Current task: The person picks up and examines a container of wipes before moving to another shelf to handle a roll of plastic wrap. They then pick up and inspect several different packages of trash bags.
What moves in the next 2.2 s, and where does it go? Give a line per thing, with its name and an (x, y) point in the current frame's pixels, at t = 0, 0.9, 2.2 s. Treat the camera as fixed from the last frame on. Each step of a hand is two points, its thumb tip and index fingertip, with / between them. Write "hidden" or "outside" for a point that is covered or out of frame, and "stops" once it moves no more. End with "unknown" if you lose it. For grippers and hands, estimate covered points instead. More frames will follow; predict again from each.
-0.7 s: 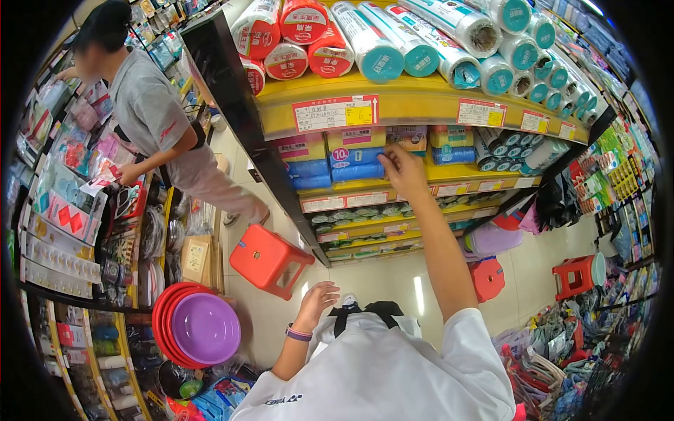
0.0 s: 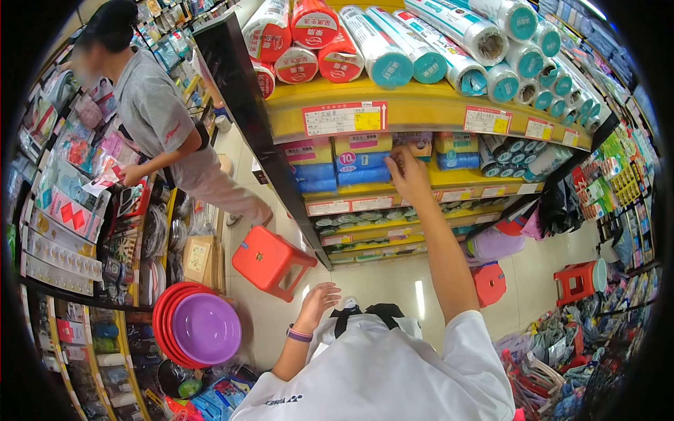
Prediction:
right hand: (386, 160)/(392, 159) (392, 166)/(397, 160) (454, 154)/(491, 135)

